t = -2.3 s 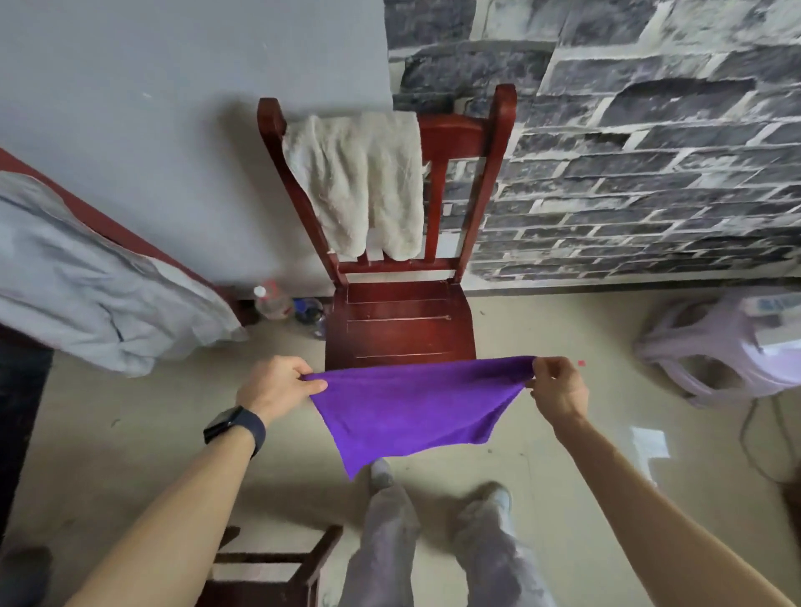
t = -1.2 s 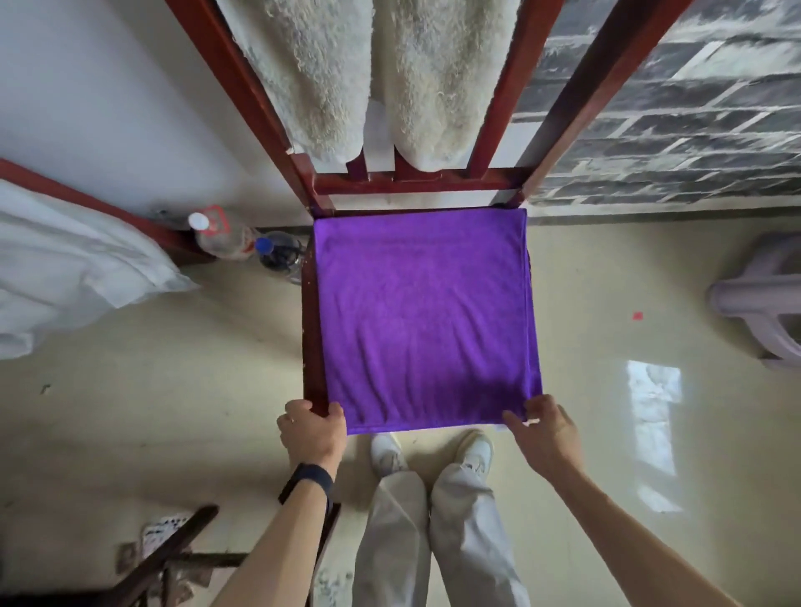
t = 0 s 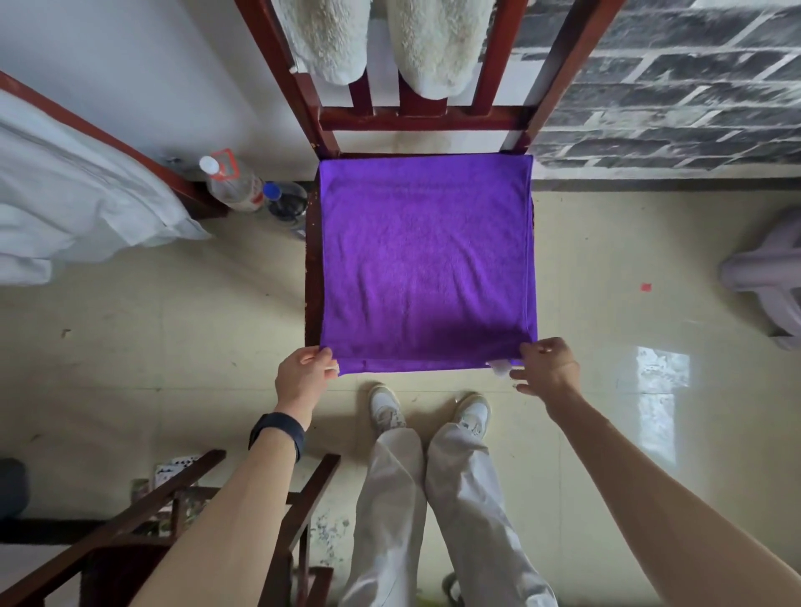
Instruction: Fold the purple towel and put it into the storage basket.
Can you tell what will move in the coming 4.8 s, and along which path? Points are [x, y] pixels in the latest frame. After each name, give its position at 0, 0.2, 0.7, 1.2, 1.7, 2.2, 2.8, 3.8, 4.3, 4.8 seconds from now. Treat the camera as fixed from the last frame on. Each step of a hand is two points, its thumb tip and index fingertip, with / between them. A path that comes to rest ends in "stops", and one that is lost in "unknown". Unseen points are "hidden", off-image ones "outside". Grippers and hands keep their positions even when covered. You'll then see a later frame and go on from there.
purple towel: [428, 263] [428, 261] [432, 260] [432, 264] [434, 259] [436, 295] [430, 309] [468, 405] [451, 458] [457, 87]
left hand: [329, 350]/[329, 351] [328, 350]/[328, 351] [341, 376]/[349, 373] [343, 374]/[344, 372] [314, 348]/[316, 359] [319, 391]/[315, 402] [315, 405]/[315, 411] [157, 346]/[155, 362] [186, 401]/[174, 414] outside
right hand: [525, 348]/[529, 348] [551, 317]/[555, 319] [535, 359]/[534, 359] [536, 359]/[536, 365] [563, 351]/[558, 351] [580, 377]/[569, 382] [559, 400]/[546, 405] [765, 376]/outside [771, 416]/outside outside

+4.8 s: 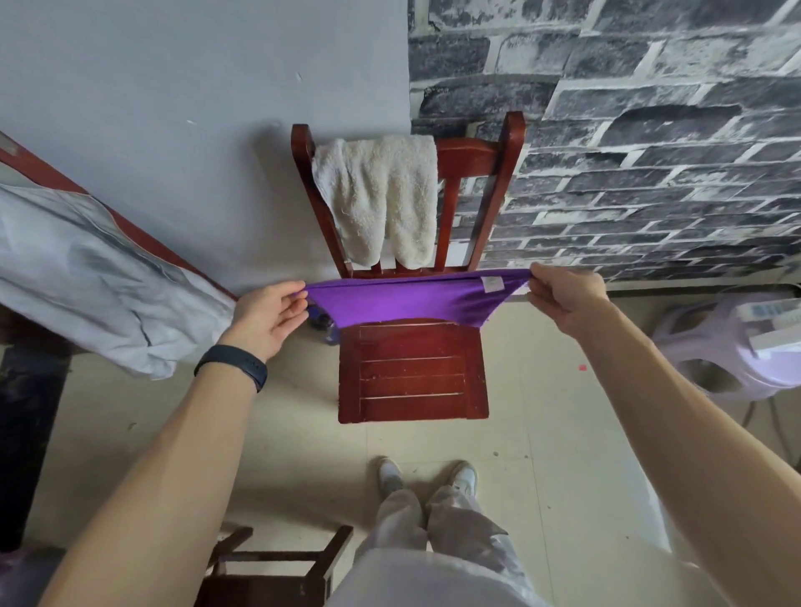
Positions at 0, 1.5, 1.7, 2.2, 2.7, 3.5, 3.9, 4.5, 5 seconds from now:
purple towel: [413, 300] [410, 386] [402, 365] [413, 305] [409, 289] [414, 377] [413, 378] [413, 368] [413, 358]
left hand: [304, 285]/[302, 286] [337, 431]/[346, 424] [322, 364]/[328, 357] [313, 298]/[319, 289] [318, 268]/[323, 259] [341, 430]/[348, 420] [353, 441]/[353, 426] [352, 345]/[351, 348] [351, 330]/[350, 333]
right hand: [530, 264]/[538, 271] [496, 409]/[496, 407] [507, 344]/[510, 343] [514, 284]/[516, 285] [508, 247]/[511, 248] [496, 421]/[497, 420] [493, 414]/[489, 410] [475, 342]/[475, 342] [474, 328]/[474, 328]

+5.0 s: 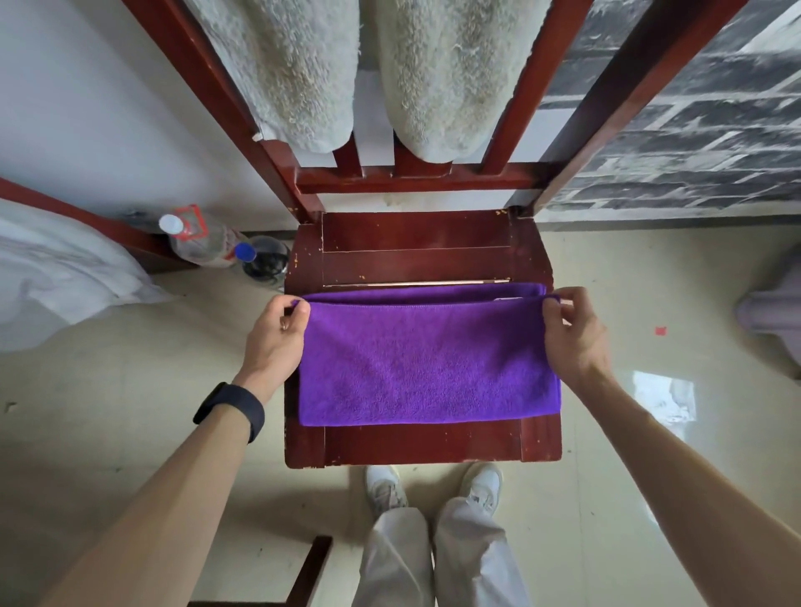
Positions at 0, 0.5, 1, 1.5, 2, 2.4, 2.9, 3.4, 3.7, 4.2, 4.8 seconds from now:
purple towel: [428, 357] [424, 350] [423, 347] [424, 348] [423, 344] [428, 336] [431, 365] [424, 361] [430, 390] [441, 426] [435, 375]
left hand: [303, 299]/[305, 302] [300, 290]/[298, 296] [307, 294]/[291, 289] [365, 292]/[359, 295] [363, 285]/[360, 284] [373, 319]/[351, 276] [427, 305]/[446, 257] [395, 485]/[395, 480] [387, 512]/[383, 516] [375, 537]/[390, 510] [379, 328]/[372, 342]
right hand: [553, 298]/[548, 296] [543, 283]/[542, 285] [534, 286]/[549, 276] [473, 291]/[473, 285] [481, 290]/[479, 277] [480, 310]/[488, 272] [488, 428]/[509, 418] [485, 458]/[497, 459] [496, 489]/[510, 502] [518, 497]/[534, 477] [490, 321]/[492, 319]

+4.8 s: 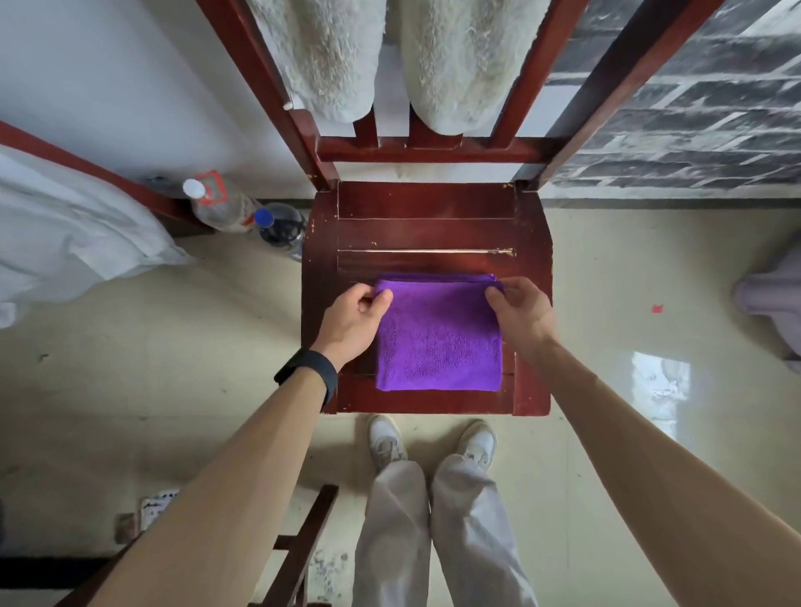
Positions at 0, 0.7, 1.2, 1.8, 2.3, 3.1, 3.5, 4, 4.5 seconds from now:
purple towel: [438, 334] [442, 329] [435, 326] [444, 327] outside hidden hidden outside outside
left hand: [389, 290]/[382, 303] [409, 309]/[383, 279] [402, 329]/[395, 289] [402, 316]/[392, 310] outside unknown
right hand: [491, 287]/[493, 285] [491, 289]/[511, 276] [457, 327]/[479, 286] [483, 328]/[496, 322] outside unknown

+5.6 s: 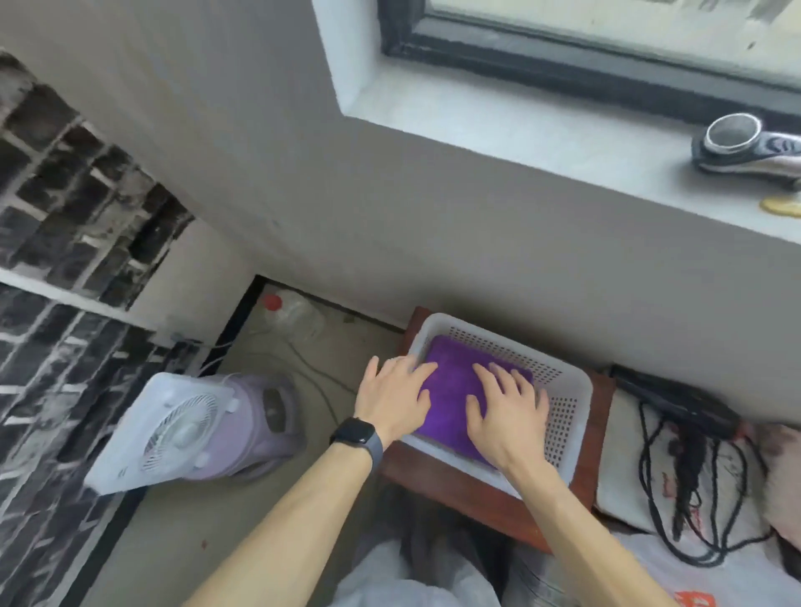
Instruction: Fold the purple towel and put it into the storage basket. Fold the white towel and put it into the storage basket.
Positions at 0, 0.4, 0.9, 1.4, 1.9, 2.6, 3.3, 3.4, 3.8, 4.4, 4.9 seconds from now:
left hand: [425, 389]/[430, 361] outside unknown
right hand: [472, 398]/[480, 370] [28, 493]/[48, 456] unknown

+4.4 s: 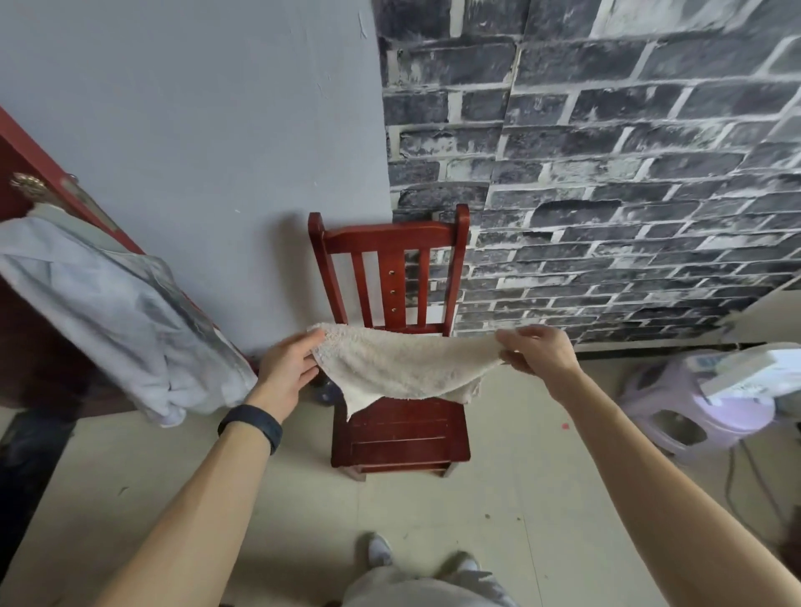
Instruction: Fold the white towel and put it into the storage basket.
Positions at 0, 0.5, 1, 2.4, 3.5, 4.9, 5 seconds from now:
white towel: [403, 363] [406, 355] [406, 440] [407, 402] [403, 400] [408, 443] [408, 440]
left hand: [327, 333]/[325, 332] [321, 335]/[313, 336] [329, 401]/[326, 411] [352, 447]/[349, 450] [349, 427]/[346, 431] [333, 422]/[329, 424] [327, 417]/[322, 418]
right hand: [498, 339]/[506, 339] [513, 335]/[508, 332] [484, 404]/[481, 405] [445, 449]/[453, 449] [446, 443]/[451, 449] [486, 421]/[484, 421] [483, 414]/[483, 412]

